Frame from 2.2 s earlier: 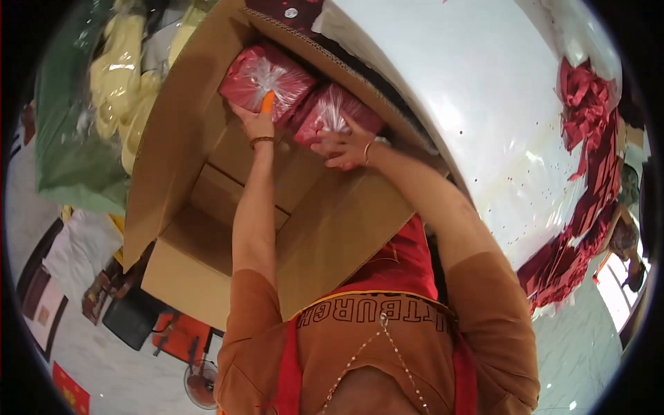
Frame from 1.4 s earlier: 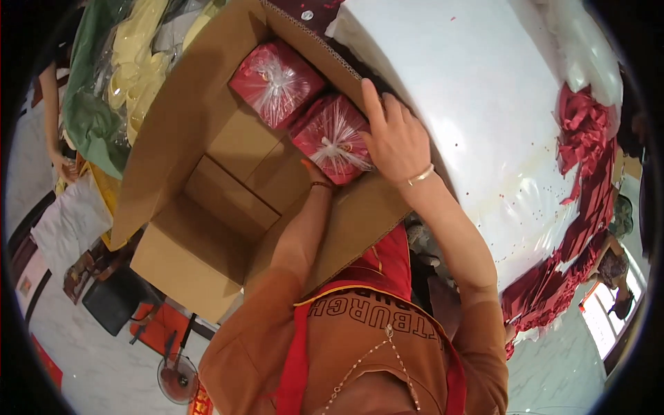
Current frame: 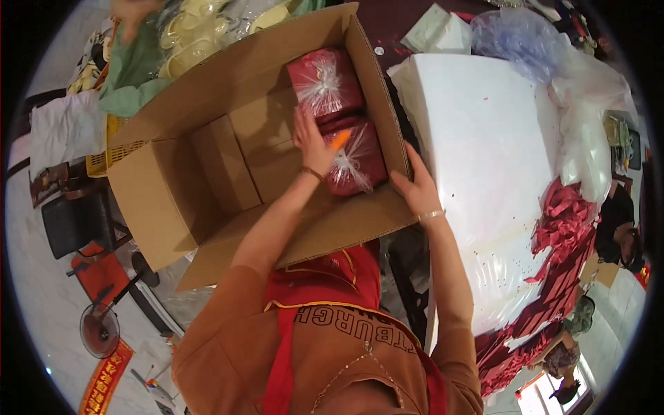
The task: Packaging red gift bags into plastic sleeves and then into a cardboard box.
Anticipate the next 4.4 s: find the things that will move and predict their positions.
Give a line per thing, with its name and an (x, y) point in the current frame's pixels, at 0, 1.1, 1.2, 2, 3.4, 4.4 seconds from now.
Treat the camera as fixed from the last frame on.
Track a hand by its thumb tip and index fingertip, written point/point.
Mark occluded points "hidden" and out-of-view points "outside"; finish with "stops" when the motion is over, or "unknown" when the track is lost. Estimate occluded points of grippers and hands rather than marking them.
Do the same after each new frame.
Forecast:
stack of flat red gift bags: hidden (478, 345) (478, 345) (478, 345) (475, 348) (480, 332)
bunch of red gift bags with ribbon handles: hidden hidden hidden (498, 358) (486, 357) (491, 340)
left hand: (343, 134)/(316, 107) (388, 256)/(406, 231) (396, 260)/(414, 238) (441, 345)/(447, 335) (478, 336)/(487, 326) (483, 328)/(479, 324)
right hand: (397, 171)/(405, 140) (442, 260)/(452, 244) (445, 270)/(453, 255) (474, 359)/(479, 354) (471, 351)/(478, 350) (476, 338)/(483, 338)

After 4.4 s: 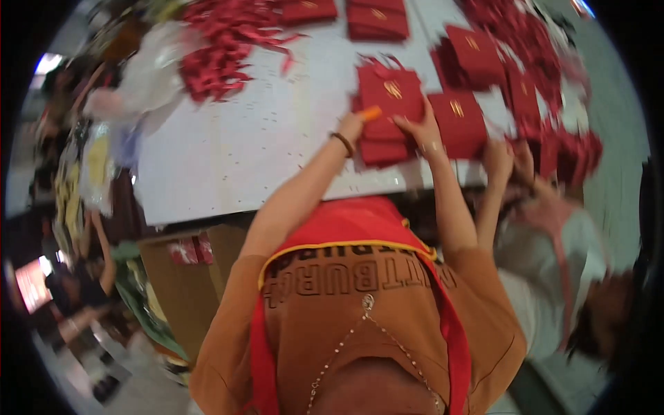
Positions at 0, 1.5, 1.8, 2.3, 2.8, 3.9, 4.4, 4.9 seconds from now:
stack of flat red gift bags: (389, 112) (347, 115) (332, 139) (332, 143) (331, 144) hidden (333, 134) (333, 134)
bunch of red gift bags with ribbon handles: (391, 96) (347, 118) (331, 133) (335, 138) (332, 140) (318, 147) (294, 149) (259, 170)
left hand: (378, 110)/(383, 111) (329, 138)/(318, 105) (317, 139)/(302, 123) (315, 153)/(295, 126) (310, 150)/(298, 139) (299, 147)/(289, 135) (267, 144)/(284, 135) (158, 151)/(161, 142)
right hand: (399, 117)/(420, 96) (349, 139)/(378, 97) (341, 136)/(344, 127) (344, 147)/(344, 133) (336, 151)/(364, 127) (336, 171)/(358, 142) (319, 151)/(335, 116) (300, 160)/(293, 147)

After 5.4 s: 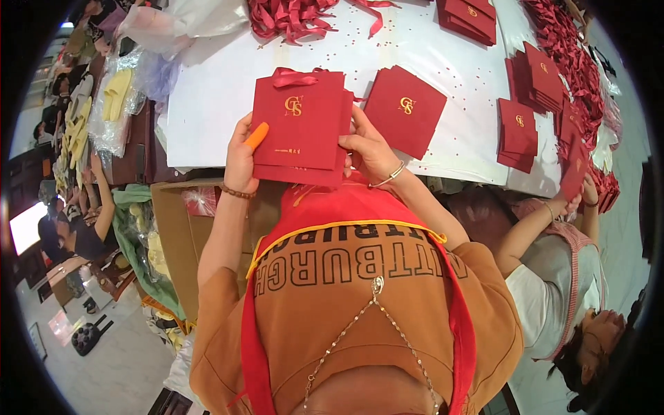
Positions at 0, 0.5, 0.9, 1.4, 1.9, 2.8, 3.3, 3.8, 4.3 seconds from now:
bunch of red gift bags with ribbon handles: (299, 124) (277, 141) (285, 149) (282, 123) (260, 121) (211, 84) (213, 72) (211, 80) (207, 64)
left hand: (260, 125)/(260, 109) (251, 142)/(248, 113) (261, 142)/(268, 104) (263, 106)/(267, 94) (260, 98)/(250, 97) (201, 72)/(191, 80) (206, 70)/(195, 62) (203, 81)/(200, 74) (381, 104)/(369, 81)
right hand: (341, 139)/(336, 104) (318, 118)/(311, 108) (290, 92)/(289, 101) (290, 68)/(283, 76) (274, 82)/(274, 68) (227, 93)/(223, 88) (225, 90)/(222, 61) (305, 68)/(310, 47) (412, 112)/(424, 110)

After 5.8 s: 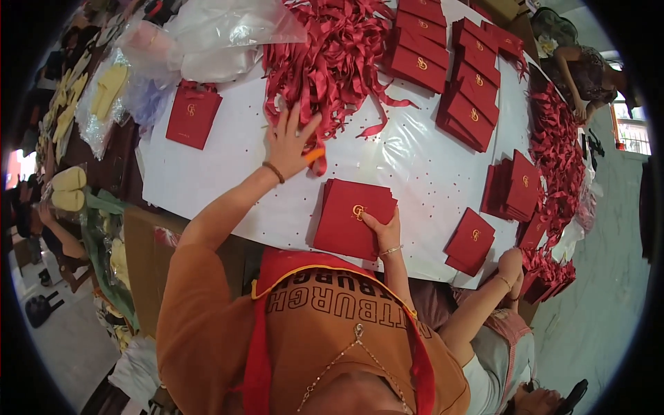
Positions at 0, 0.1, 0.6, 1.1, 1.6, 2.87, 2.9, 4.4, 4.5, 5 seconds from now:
stack of flat red gift bags: (354, 219) (350, 220) (353, 220) (353, 220) (351, 221) (361, 234) (361, 233) (359, 238) (357, 243) (369, 238)
pile of red ribbons: (327, 62) (319, 58) (328, 66) (334, 72) (321, 81) (327, 123) stops
single red ribbon: hidden hidden hidden hidden hidden hidden hidden (277, 192) (273, 195) (260, 201)
single red gift bag with gold logo: hidden hidden hidden hidden hidden hidden hidden (358, 231) (357, 235) (344, 239)
left hand: (320, 143)/(315, 116) (320, 145)/(317, 119) (293, 73)/(293, 67) (308, 73)/(312, 47) (330, 150)/(336, 136) (307, 172)/(313, 150) (306, 172)/(311, 147) (284, 165)/(286, 154) (280, 173)/(283, 164) (319, 201)/(322, 196)
right hand: (363, 214)/(378, 202) (360, 215)/(376, 202) (363, 215)/(377, 202) (361, 217)/(375, 204) (360, 216)/(375, 203) (365, 219)/(375, 205) (364, 220)/(374, 204) (356, 217)/(373, 195) (355, 221)/(369, 200) (337, 219)/(348, 207)

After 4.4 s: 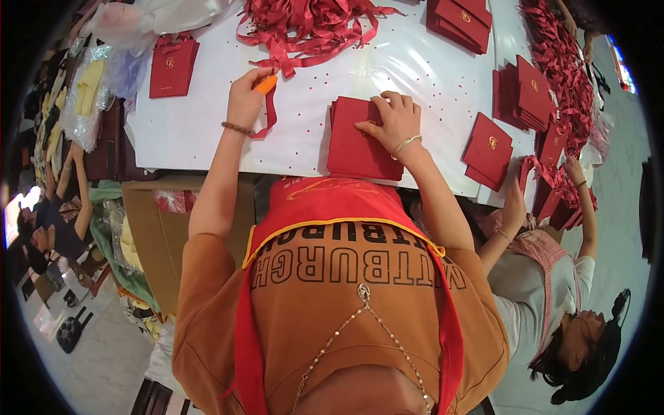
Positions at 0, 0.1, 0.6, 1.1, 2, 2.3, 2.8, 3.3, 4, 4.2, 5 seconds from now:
stack of flat red gift bags: (365, 138) (364, 142) (377, 130) stops
single red ribbon: (270, 109) (266, 112) (251, 121) (247, 127) (261, 125) (263, 124) (263, 124) (268, 123) (262, 117) (285, 130) (286, 137)
single red gift bag with gold logo: (365, 140) (364, 144) (351, 150) (345, 152) (349, 156) (350, 154) (351, 155) (353, 156) (347, 155) stops
left hand: (273, 79)/(275, 69) (269, 87)/(272, 79) (317, 111)/(320, 106) (308, 111)/(311, 108) (330, 125)/(333, 118) (332, 125)/(334, 119) (331, 124)/(330, 122) (336, 126)/(337, 121) (330, 112)/(322, 111) (332, 120)/(328, 122) (331, 122)/(328, 126)
right hand: (360, 125)/(376, 100) (359, 129)/(371, 104) (340, 129)/(349, 115) (334, 132)/(338, 116) (342, 131)/(343, 116) (345, 132)/(342, 116) (340, 134)/(336, 121) (344, 130)/(340, 118) (344, 132)/(346, 120) (343, 134)/(344, 121) (341, 138)/(342, 126)

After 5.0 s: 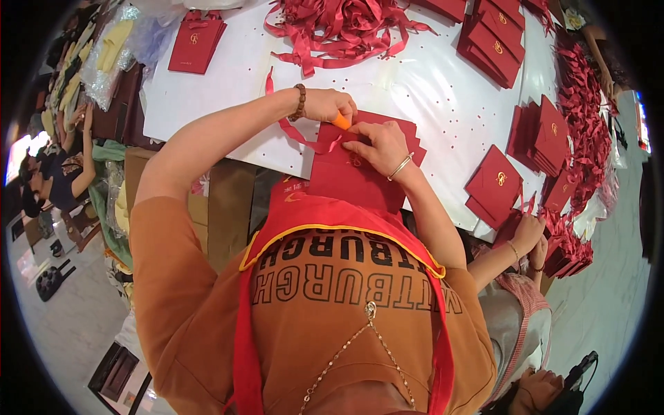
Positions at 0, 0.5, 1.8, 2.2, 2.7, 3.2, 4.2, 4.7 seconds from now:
single red ribbon: (295, 134) (302, 111) (338, 123) (311, 129) (316, 123) (318, 125) (316, 120) (344, 141)
single red gift bag with gold logo: (351, 166) (351, 165) (349, 165) (347, 164) (347, 168) (344, 167) (345, 165) (336, 164)
left hand: (342, 128)/(338, 131) (279, 66)/(275, 66) (336, 122)/(340, 114) (357, 140)/(361, 135) (361, 140)/(364, 138) (362, 141)/(369, 129) (358, 138)/(360, 128) (347, 136)/(350, 120)
right hand: (349, 146)/(352, 135) (348, 140)/(352, 128) (371, 148)/(379, 133) (368, 147)/(375, 132) stops

